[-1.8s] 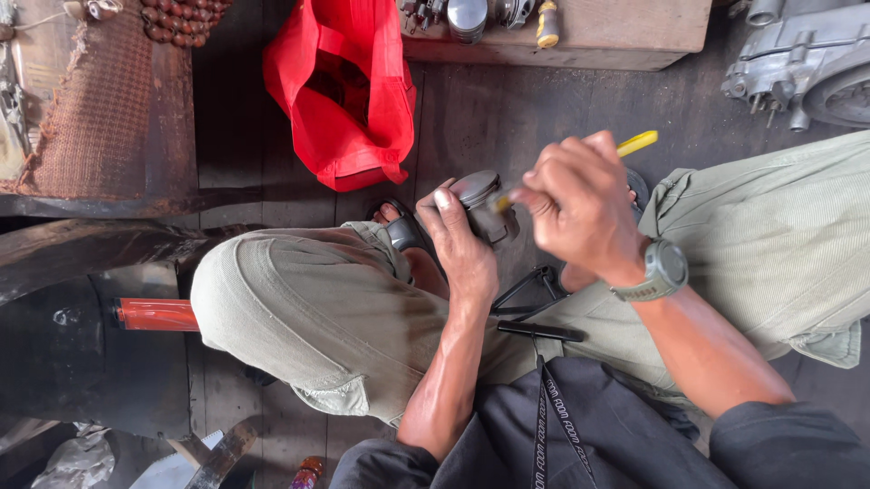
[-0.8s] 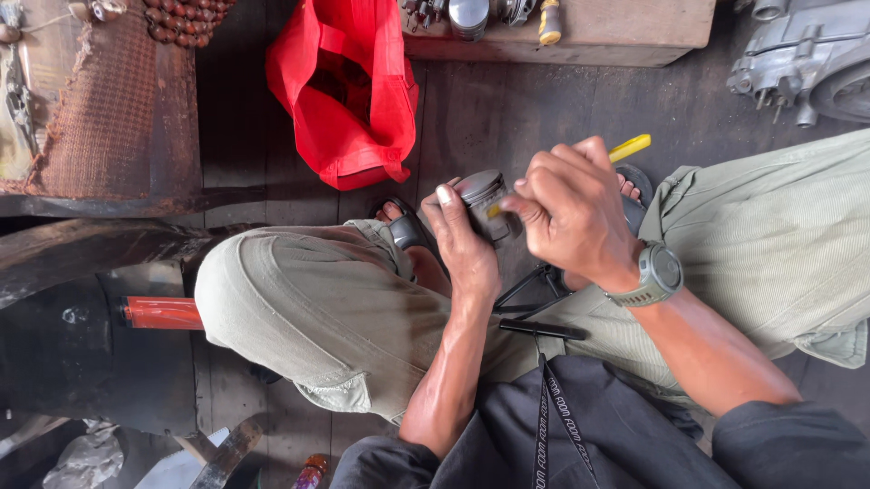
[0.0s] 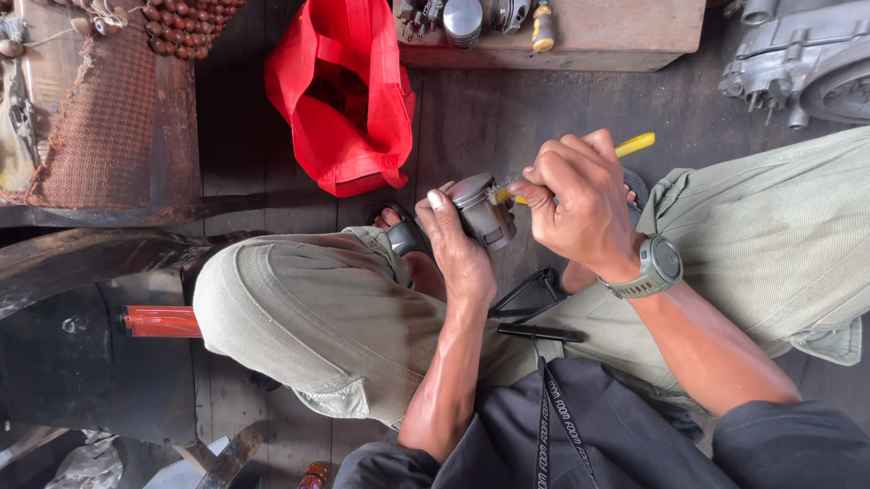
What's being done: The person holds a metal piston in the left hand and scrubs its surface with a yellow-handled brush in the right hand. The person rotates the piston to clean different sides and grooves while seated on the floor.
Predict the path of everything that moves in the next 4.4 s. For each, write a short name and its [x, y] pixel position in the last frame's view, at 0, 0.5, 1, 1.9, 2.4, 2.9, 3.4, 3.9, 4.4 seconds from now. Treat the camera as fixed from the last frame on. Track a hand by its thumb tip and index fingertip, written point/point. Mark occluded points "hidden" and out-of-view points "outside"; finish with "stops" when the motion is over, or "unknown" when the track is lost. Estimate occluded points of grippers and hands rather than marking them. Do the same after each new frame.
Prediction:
yellow-handled brush: [629, 145] [617, 147] [638, 142] [616, 150] [636, 145] [607, 155] [635, 144] [622, 150] [638, 142]
left hand: [435, 195]/[457, 187] [443, 193]/[460, 177] [439, 194]/[459, 168] [439, 195]/[455, 172] [434, 197]/[451, 172] [446, 195]/[459, 170] [435, 196]/[450, 171] [441, 197]/[456, 174] [436, 198]/[458, 171]
right hand: [503, 185]/[535, 189] [492, 198]/[525, 196] [515, 178]/[546, 181] [492, 197]/[521, 200] [510, 180]/[541, 183] [483, 209]/[515, 211] [507, 181]/[540, 184] [490, 200]/[524, 204] [509, 182]/[540, 187]

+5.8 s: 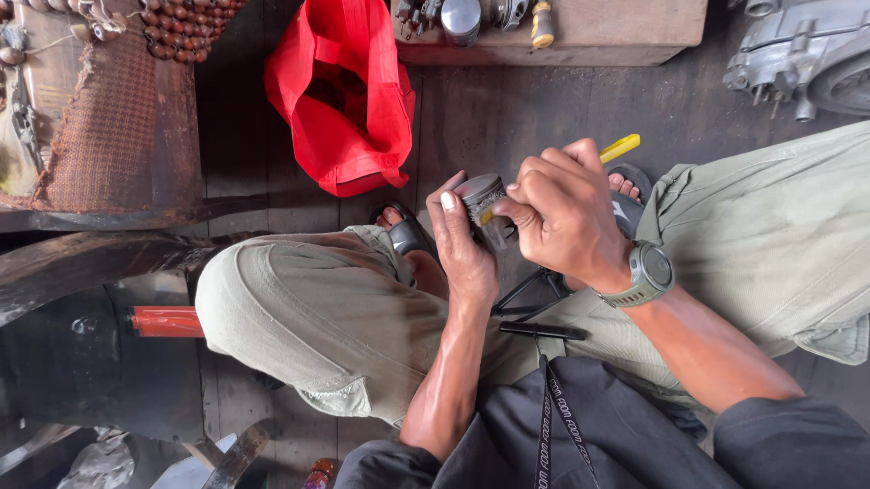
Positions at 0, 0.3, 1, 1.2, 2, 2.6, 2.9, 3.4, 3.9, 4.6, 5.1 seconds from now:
yellow-handled brush: [616, 149] [611, 151] [618, 147] [629, 144] [631, 143] [628, 144] [627, 146] [635, 146] [631, 144] [637, 145] [639, 142]
left hand: [447, 196]/[461, 174] [449, 196]/[456, 175] [445, 198]/[455, 173] [448, 199]/[459, 172] [437, 199]/[455, 172] [437, 197]/[459, 169] [438, 198]/[461, 171] [426, 194]/[468, 164] [425, 197]/[471, 167] [435, 201]/[464, 172] [434, 199]/[465, 169]
right hand: [488, 204]/[520, 203] [486, 202]/[521, 203] [490, 198]/[522, 200] [501, 190]/[532, 190] [499, 194]/[532, 194] [490, 196]/[527, 196] [494, 195]/[525, 194] [508, 187]/[539, 189] stops

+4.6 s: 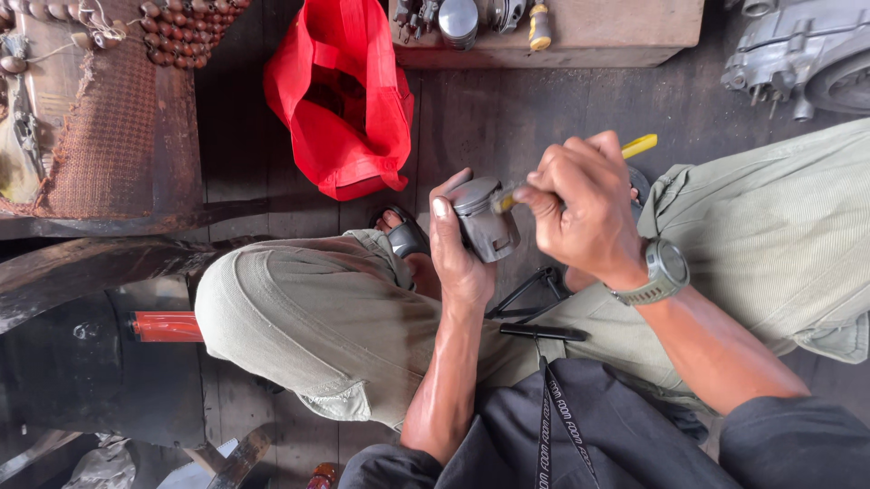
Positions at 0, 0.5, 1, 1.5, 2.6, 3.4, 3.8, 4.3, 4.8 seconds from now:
yellow-handled brush: [633, 147] [635, 144] [640, 147] [626, 151] [605, 147] [612, 142] [614, 145] [617, 142] [624, 137]
right hand: [508, 189]/[537, 190] [507, 189]/[539, 189] [516, 183]/[544, 187] [502, 198]/[530, 198] [491, 199]/[519, 200] [491, 195]/[519, 196] [492, 204]/[521, 200] [497, 192]/[528, 190] [505, 187]/[535, 185]

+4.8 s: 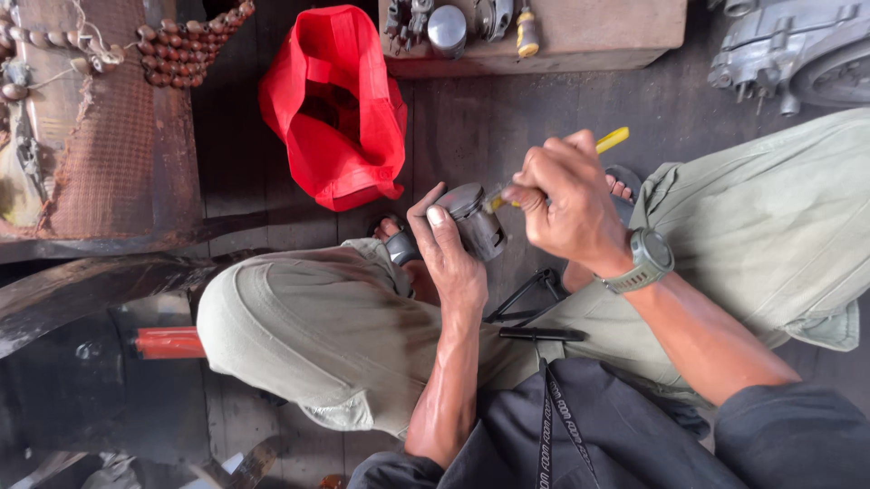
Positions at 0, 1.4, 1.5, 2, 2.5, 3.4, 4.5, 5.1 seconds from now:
yellow-handled brush: [608, 141] [596, 151] [586, 154] [582, 157] [589, 154] [582, 156] [634, 138] [614, 146]
left hand: [436, 213]/[445, 187] [436, 209]/[442, 186] [434, 210]/[437, 186] [435, 213]/[440, 189] [435, 210]/[439, 186] [433, 210]/[436, 185] [422, 210]/[456, 179] [433, 208]/[467, 174]
right hand: [495, 194]/[524, 190] [483, 211]/[512, 203] [477, 220]/[505, 211] [472, 226]/[502, 220] [479, 217]/[509, 213] [475, 219]/[505, 214] [527, 171]/[558, 180] [511, 184]/[537, 189]

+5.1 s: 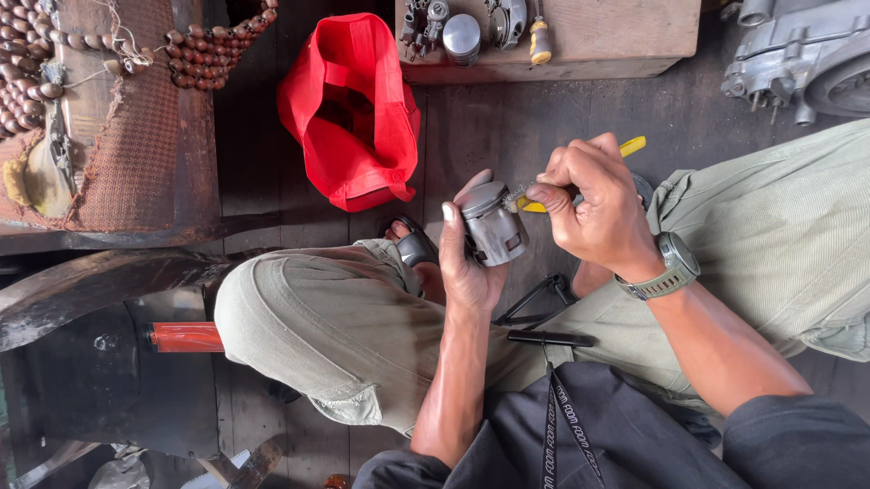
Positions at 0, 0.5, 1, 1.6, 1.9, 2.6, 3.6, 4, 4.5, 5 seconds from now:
yellow-handled brush: [628, 148] [620, 148] [616, 145] [598, 157] [607, 150] [606, 150] [617, 141] [595, 154] [609, 148] [615, 144]
left hand: [447, 207]/[481, 175] [439, 209]/[471, 180] [439, 215]/[464, 187] [444, 215]/[459, 190] [435, 217]/[451, 191] [446, 215]/[459, 189] stops
right hand: [524, 184]/[550, 190] [509, 193]/[536, 192] [507, 198]/[534, 196] [492, 215]/[522, 213] [502, 204]/[531, 206] [502, 211]/[529, 207] [513, 196]/[544, 191] [494, 216]/[525, 217] [502, 210]/[532, 207] [509, 198]/[538, 195]

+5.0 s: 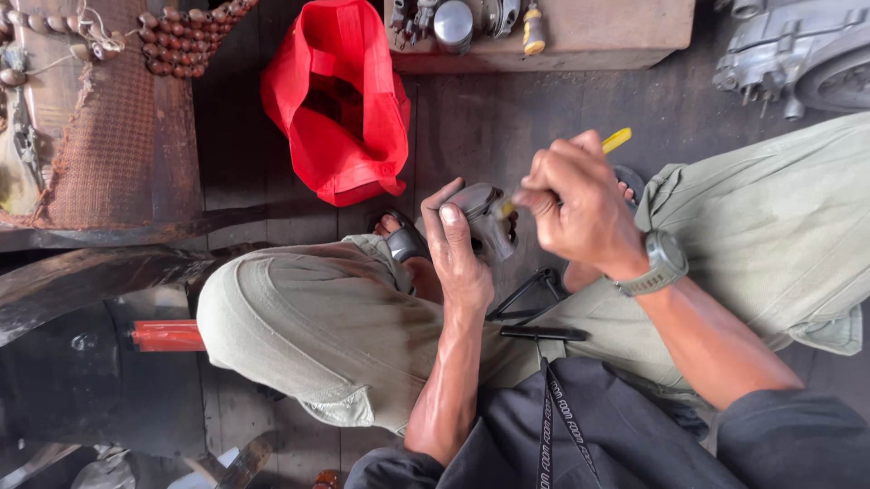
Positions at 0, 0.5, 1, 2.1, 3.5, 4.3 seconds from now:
right hand: [504, 196]/[533, 193] [505, 196]/[534, 191] [494, 214]/[521, 209] [494, 210]/[522, 205] [500, 197]/[528, 195] [498, 195]/[531, 192]

